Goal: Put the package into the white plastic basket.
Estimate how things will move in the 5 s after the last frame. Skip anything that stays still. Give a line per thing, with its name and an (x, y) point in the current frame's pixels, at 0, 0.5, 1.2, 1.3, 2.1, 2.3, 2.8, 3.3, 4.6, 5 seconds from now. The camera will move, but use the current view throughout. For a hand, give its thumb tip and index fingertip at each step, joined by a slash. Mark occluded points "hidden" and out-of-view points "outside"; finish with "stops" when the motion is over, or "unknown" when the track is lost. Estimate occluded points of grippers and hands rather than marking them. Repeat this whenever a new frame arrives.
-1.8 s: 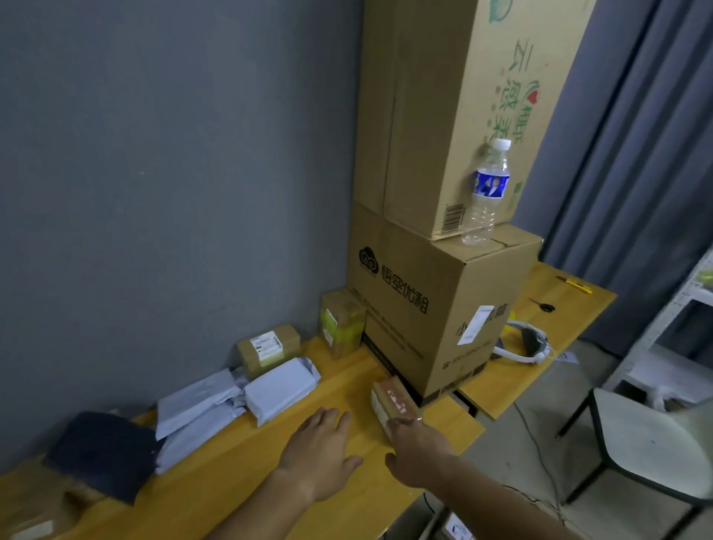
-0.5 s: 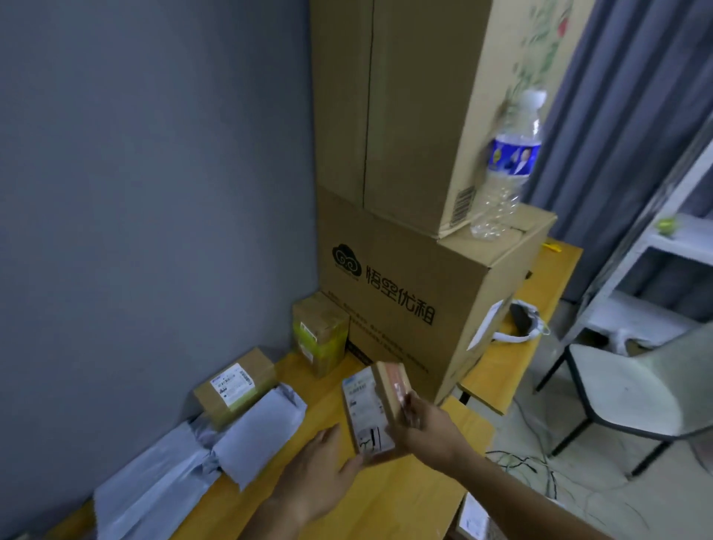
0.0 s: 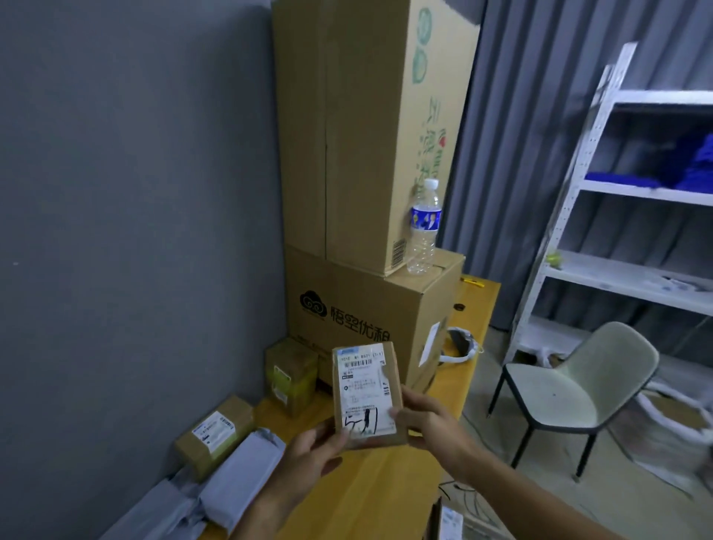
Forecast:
small cardboard box with handwritten label: (369, 395) (477, 401) outside outside (586, 492) (555, 504) outside outside stops
left hand: (349, 425)/(352, 415) (457, 438)/(451, 427) outside outside (561, 509)/(560, 495) (533, 521)/(534, 501) outside outside unknown
right hand: (391, 413)/(382, 387) (510, 431)/(492, 395) outside outside (617, 524)/(599, 504) (582, 535)/(567, 515) outside outside outside (520, 530)/(508, 510)

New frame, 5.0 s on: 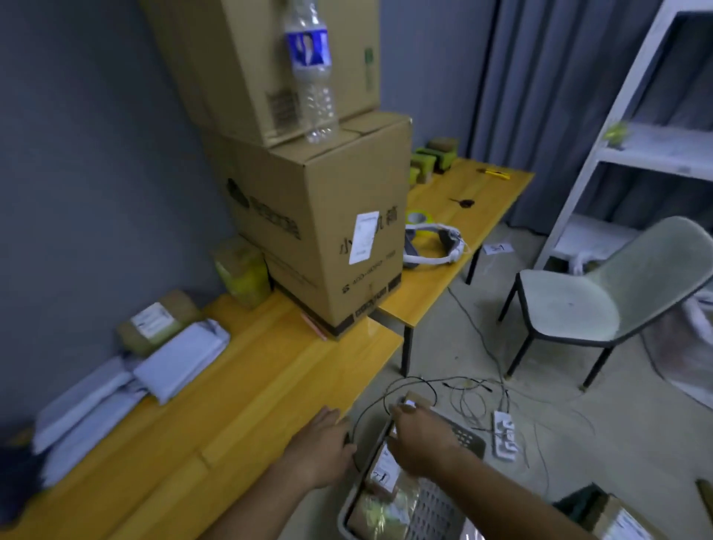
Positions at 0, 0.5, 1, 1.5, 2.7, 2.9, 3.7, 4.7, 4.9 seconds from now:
long cardboard box with white label and yellow tape: (158, 323) (158, 323) (158, 323) (158, 323) (133, 299) (103, 280) (23, 182) (273, 243) (396, 286)
left hand: (352, 436)/(348, 409) (208, 423)/(204, 384) (104, 383)/(101, 355) (117, 335)/(116, 324) (98, 321)/(92, 295) (65, 307)/(56, 268) outside outside/(71, 153) unknown
right hand: (393, 435)/(396, 414) (254, 406)/(257, 363) (152, 356)/(163, 323) (150, 319)/(157, 298) (152, 298)/(158, 280) (123, 281)/(128, 240) (37, 217)/(20, 106) unknown

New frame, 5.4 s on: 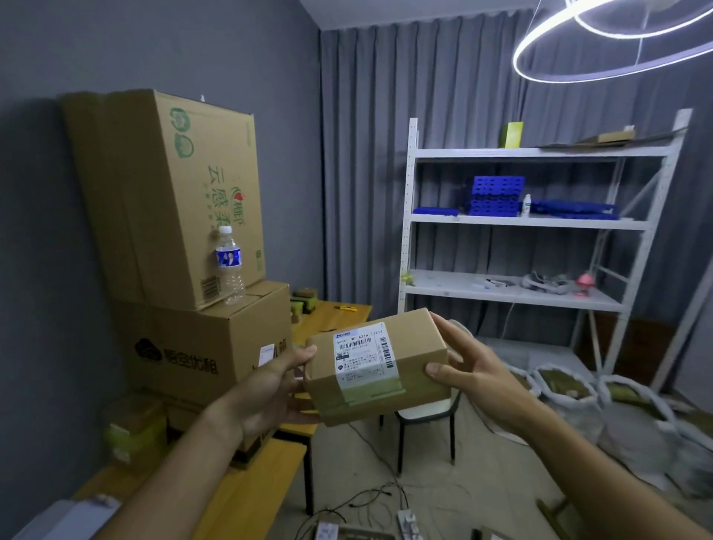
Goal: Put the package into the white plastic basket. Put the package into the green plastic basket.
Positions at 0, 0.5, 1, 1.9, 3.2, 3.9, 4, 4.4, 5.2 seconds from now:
long cardboard box with white label and yellow tape: (375, 366) (386, 355) (360, 390) (383, 475) outside outside outside outside hidden
left hand: (318, 350)/(330, 358) (352, 372)/(343, 372) (341, 397)/(340, 399) (378, 483)/(377, 484) outside outside/(337, 539) outside/(337, 536) (357, 495)/(350, 493) (232, 487)/(209, 496)
right hand: (427, 369)/(424, 314) (401, 361)/(397, 360) (367, 390)/(366, 384) (385, 468)/(385, 463) outside outside outside (379, 497)/(374, 488) (254, 466)/(247, 454)

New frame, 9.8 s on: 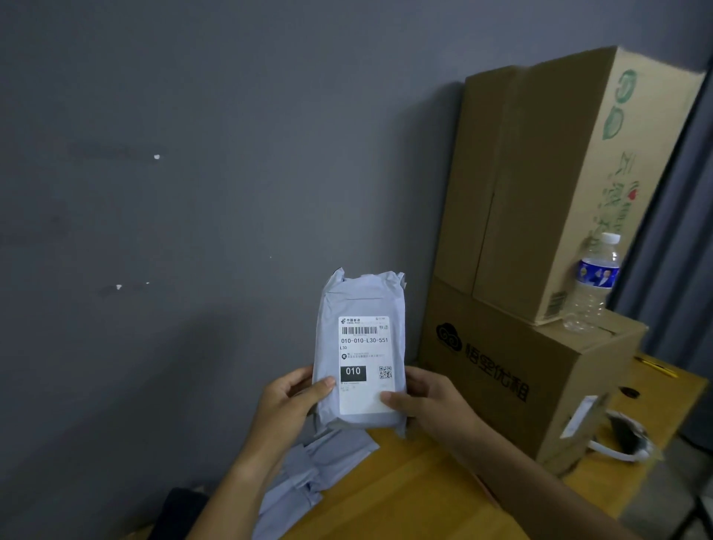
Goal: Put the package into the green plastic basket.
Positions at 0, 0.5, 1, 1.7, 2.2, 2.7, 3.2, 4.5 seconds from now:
thick pale grey mailer with 010 label: (361, 351) (488, 403) outside outside outside outside outside outside
left hand: (331, 382)/(334, 368) (473, 439)/(459, 417) outside outside outside outside outside outside
right hand: (383, 395)/(378, 374) (522, 468)/(513, 439) outside unknown

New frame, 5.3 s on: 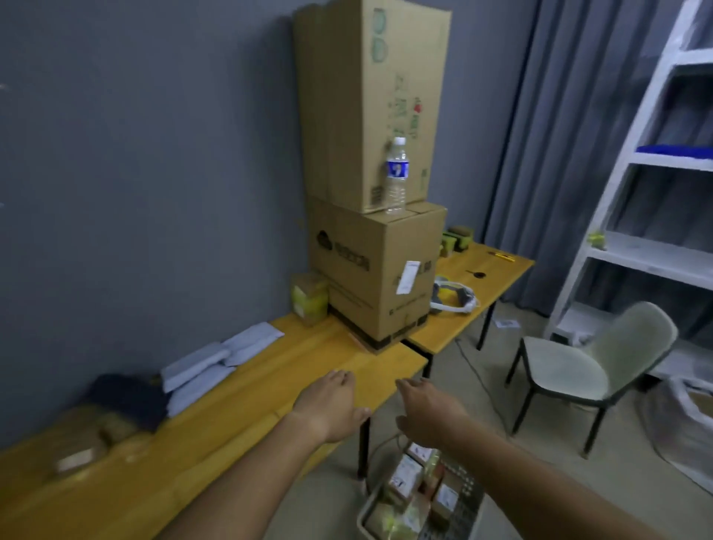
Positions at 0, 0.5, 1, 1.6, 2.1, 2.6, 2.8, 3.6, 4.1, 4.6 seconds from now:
flat black mailer bag: (128, 401) (128, 401) (128, 401) (128, 401) (129, 380) (198, 315) (217, 299) (230, 258) (231, 262) (284, 276)
left hand: (370, 404)/(352, 363) (238, 391)/(218, 365) (179, 390)/(156, 379) (89, 385)/(77, 395) (109, 353)/(102, 360) (165, 269)/(169, 280) (182, 253)/(176, 253) (186, 232)/(187, 232) (193, 234)/(196, 234) (250, 245)/(251, 246)
right hand: (399, 411)/(398, 380) (269, 383)/(268, 351) (224, 360)/(222, 340) (172, 368)/(174, 352) (167, 354)/(172, 342) (188, 293)/(195, 300) (213, 277)/(217, 283) (269, 236)/(267, 234) (266, 241)/(265, 235) (314, 264)/(313, 260)

